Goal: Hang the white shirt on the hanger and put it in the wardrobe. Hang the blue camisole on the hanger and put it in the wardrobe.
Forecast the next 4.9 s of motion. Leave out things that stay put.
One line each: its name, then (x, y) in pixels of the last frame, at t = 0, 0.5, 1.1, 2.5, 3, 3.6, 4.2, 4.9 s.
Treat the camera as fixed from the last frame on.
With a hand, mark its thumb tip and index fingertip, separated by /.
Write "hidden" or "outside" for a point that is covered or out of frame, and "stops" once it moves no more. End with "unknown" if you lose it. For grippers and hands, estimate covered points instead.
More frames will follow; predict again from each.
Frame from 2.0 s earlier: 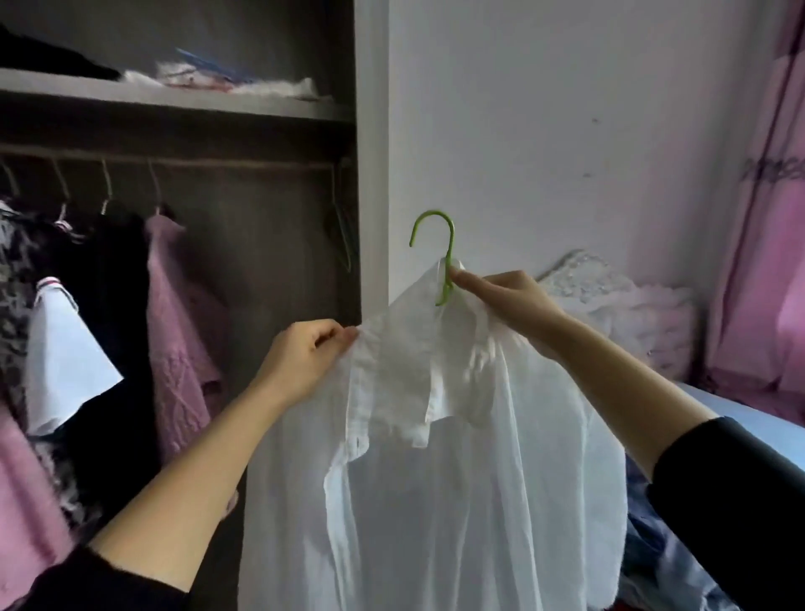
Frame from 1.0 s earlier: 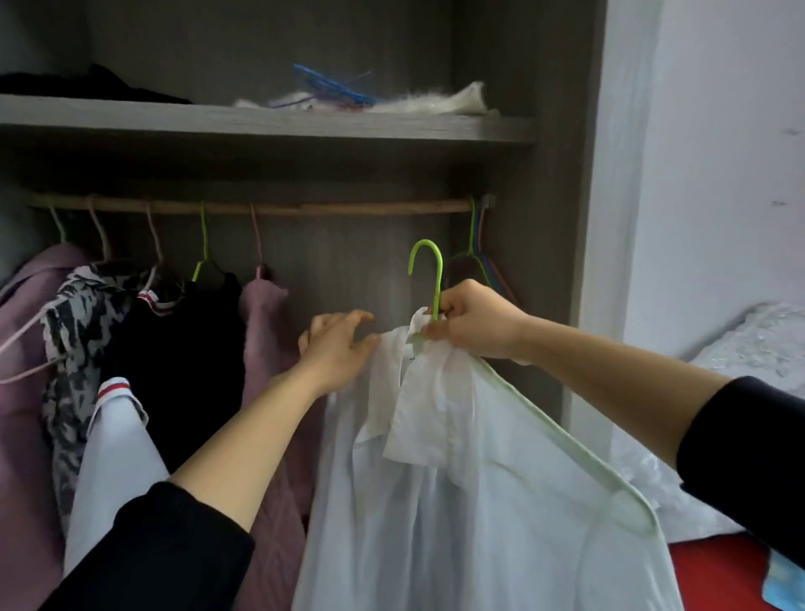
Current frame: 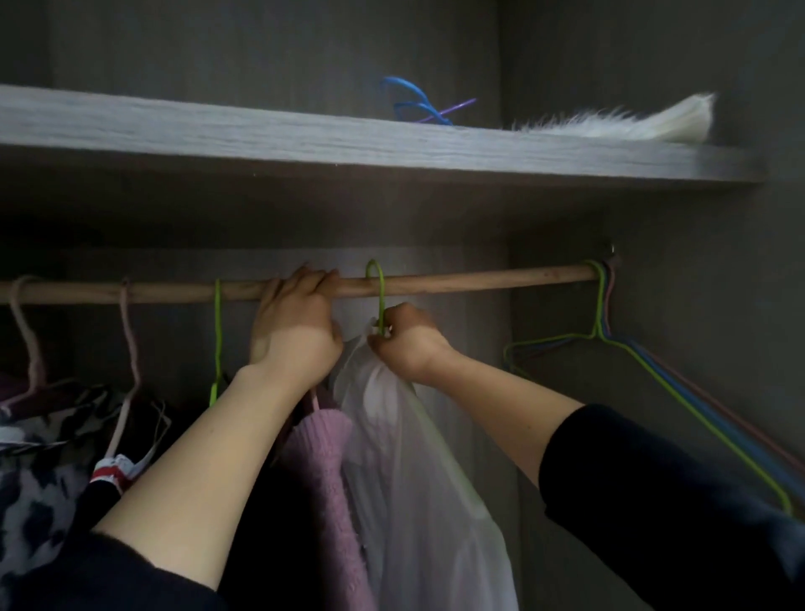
white shirt: (415, 491) (394, 535) (394, 535) (394, 535) hidden hidden hidden hidden
green hanger: (381, 330) (443, 398) (443, 398) (443, 398) hidden hidden hidden hidden
green hanger: (610, 353) (610, 353) (601, 367) outside hidden hidden hidden hidden
left hand: (327, 318)/(333, 263) (350, 284)/(333, 284) (408, 295)/(391, 274) (784, 473)/(736, 409) unknown
right hand: (370, 334)/(380, 342) (401, 326)/(409, 349) (610, 328)/(597, 318) outside unknown

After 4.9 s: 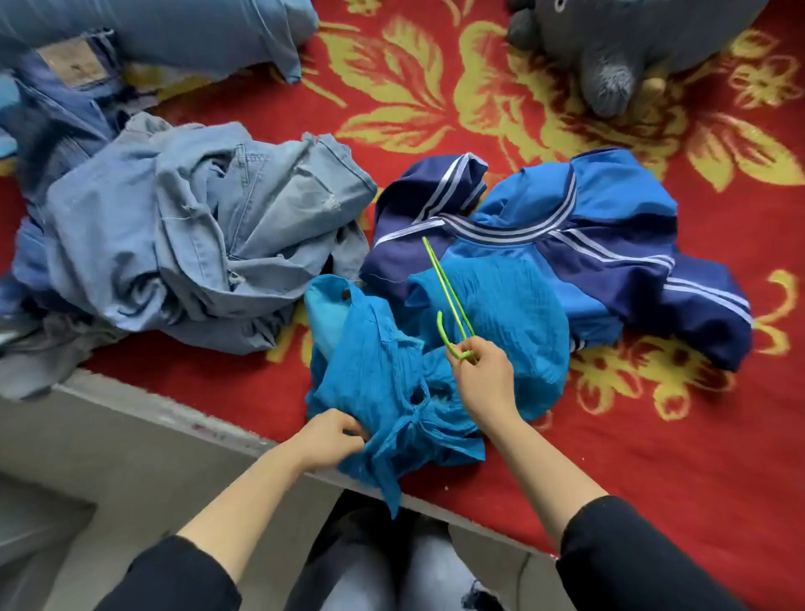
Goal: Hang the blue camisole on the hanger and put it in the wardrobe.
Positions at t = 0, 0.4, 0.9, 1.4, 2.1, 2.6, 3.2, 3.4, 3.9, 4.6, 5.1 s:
green hanger: (459, 328) (450, 340) (441, 338) (541, 255) (683, 176) (434, 213) (205, 167) (90, 150) (263, 217) hidden hidden
blue camisole: (421, 372) (417, 378) (406, 383) (398, 375) (427, 366) (432, 397) (396, 375) (382, 377) (407, 355) (382, 363) hidden
left hand: (362, 440)/(369, 449) (337, 336)/(302, 312) (301, 362)/(324, 333) (237, 187)/(241, 167) (262, 106)/(297, 54) (324, 174)/(367, 132) (112, 112)/(146, 147) outside/(38, 140) (210, 190)/(195, 215) unknown
right hand: (447, 347)/(453, 363) (429, 371)/(432, 387) (439, 340)/(432, 350) (604, 188)/(604, 264) (753, 28)/(751, 121) (498, 58)/(493, 77) (403, 243)/(411, 265) (403, 276)/(417, 273) (572, 214)/(594, 233) unknown

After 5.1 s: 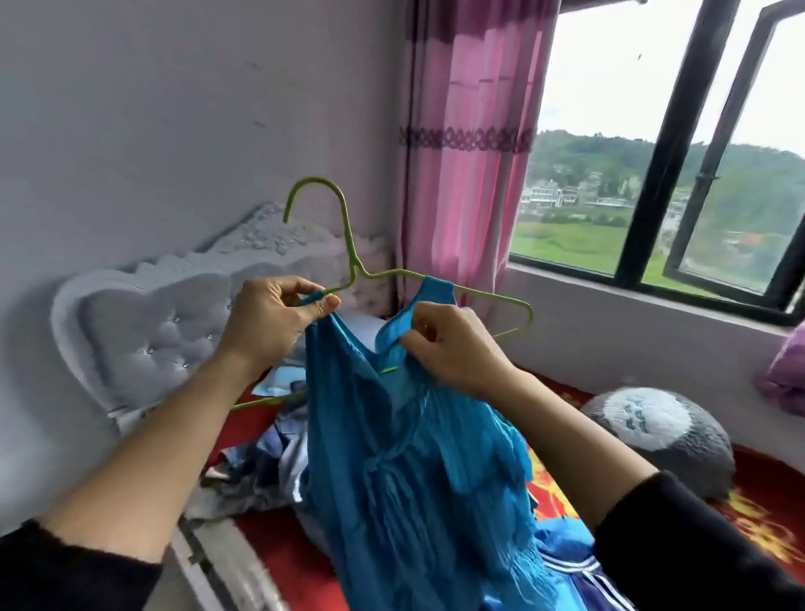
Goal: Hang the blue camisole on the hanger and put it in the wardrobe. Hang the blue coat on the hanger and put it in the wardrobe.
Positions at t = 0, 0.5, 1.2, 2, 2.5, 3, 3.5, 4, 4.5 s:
green hanger: (365, 302) outside outside outside outside outside outside outside outside
blue camisole: (415, 472) (110, 474) outside outside outside outside outside outside outside
left hand: (340, 300)/(330, 298) outside outside outside outside outside outside outside outside
right hand: (408, 330)/(435, 340) (149, 229)/(176, 247) outside outside outside outside outside outside outside

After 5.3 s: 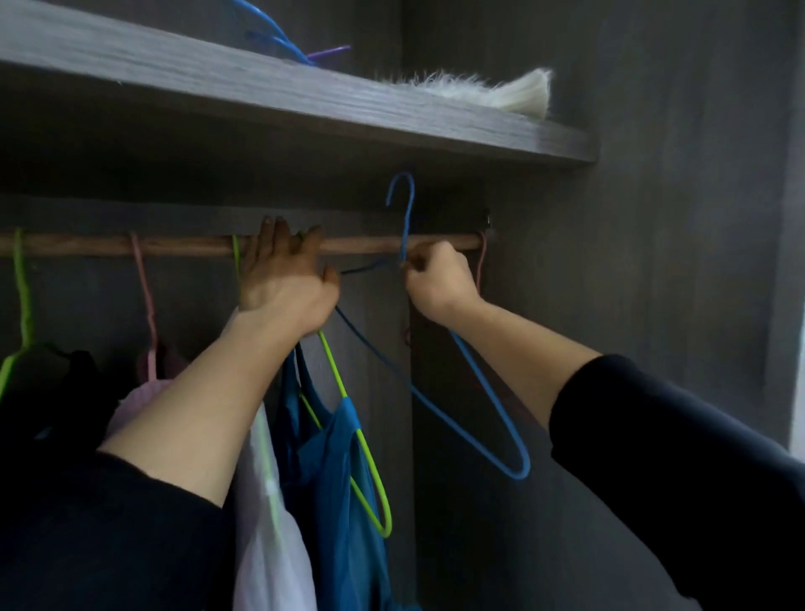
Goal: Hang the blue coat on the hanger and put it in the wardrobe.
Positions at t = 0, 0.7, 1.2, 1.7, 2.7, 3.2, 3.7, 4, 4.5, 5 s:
blue hanger: (428, 334) outside hidden hidden hidden hidden hidden hidden hidden hidden
left hand: (327, 262)/(314, 219) (637, 492)/(594, 423) unknown
right hand: (406, 265)/(407, 263) outside unknown

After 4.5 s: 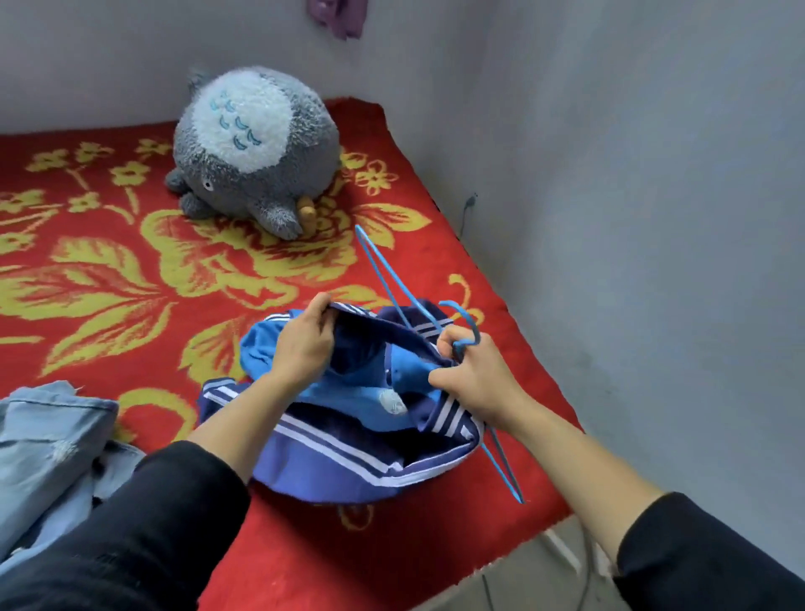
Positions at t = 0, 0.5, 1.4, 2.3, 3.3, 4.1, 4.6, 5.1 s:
blue hanger: (440, 353) (615, 179) (547, 306) (420, 406) (417, 501) (368, 368) (380, 344) (345, 257)
blue coat with white stripes: (358, 397) (409, 367) (359, 449) (346, 476) (354, 497) (360, 451) (371, 454) (365, 471)
left hand: (330, 308)/(330, 316) (243, 154)/(227, 164) (239, 287)/(211, 306) (241, 355)/(232, 359) (301, 442)/(267, 447) (260, 377)/(223, 374) (290, 363)/(269, 366) (162, 346)/(160, 369)
right hand: (438, 379)/(452, 362) (575, 195)/(597, 173) (529, 248)/(503, 230) (387, 372)/(388, 398) (351, 431)/(351, 439) (522, 348)/(503, 334) (473, 342)/(464, 361) (450, 292)/(469, 231)

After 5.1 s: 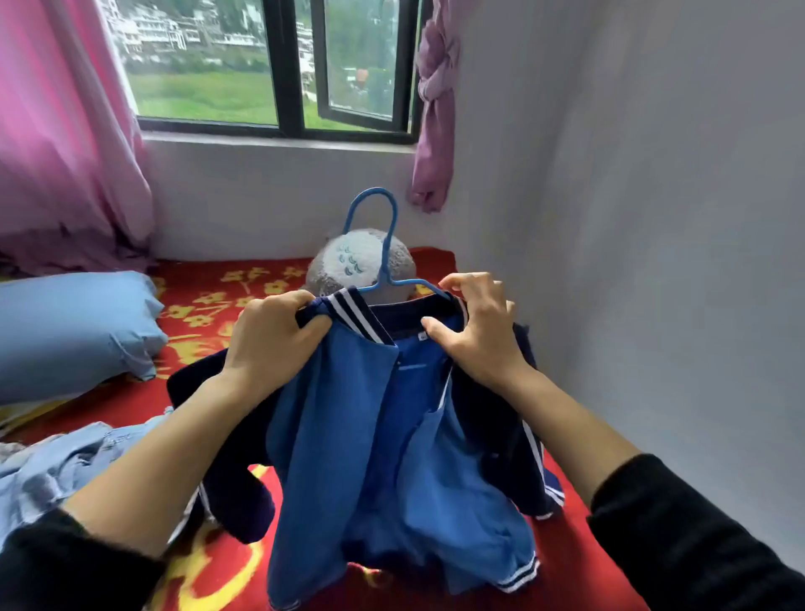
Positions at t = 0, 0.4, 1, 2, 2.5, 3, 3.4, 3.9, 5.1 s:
blue hanger: (384, 296) (324, 240) hidden hidden hidden hidden hidden hidden hidden
blue coat with white stripes: (384, 447) (365, 478) outside hidden hidden hidden hidden hidden hidden
left hand: (322, 313)/(317, 323) (212, 294)/(210, 281) unknown
right hand: (426, 319)/(437, 295) (368, 224)/(403, 254) outside unknown

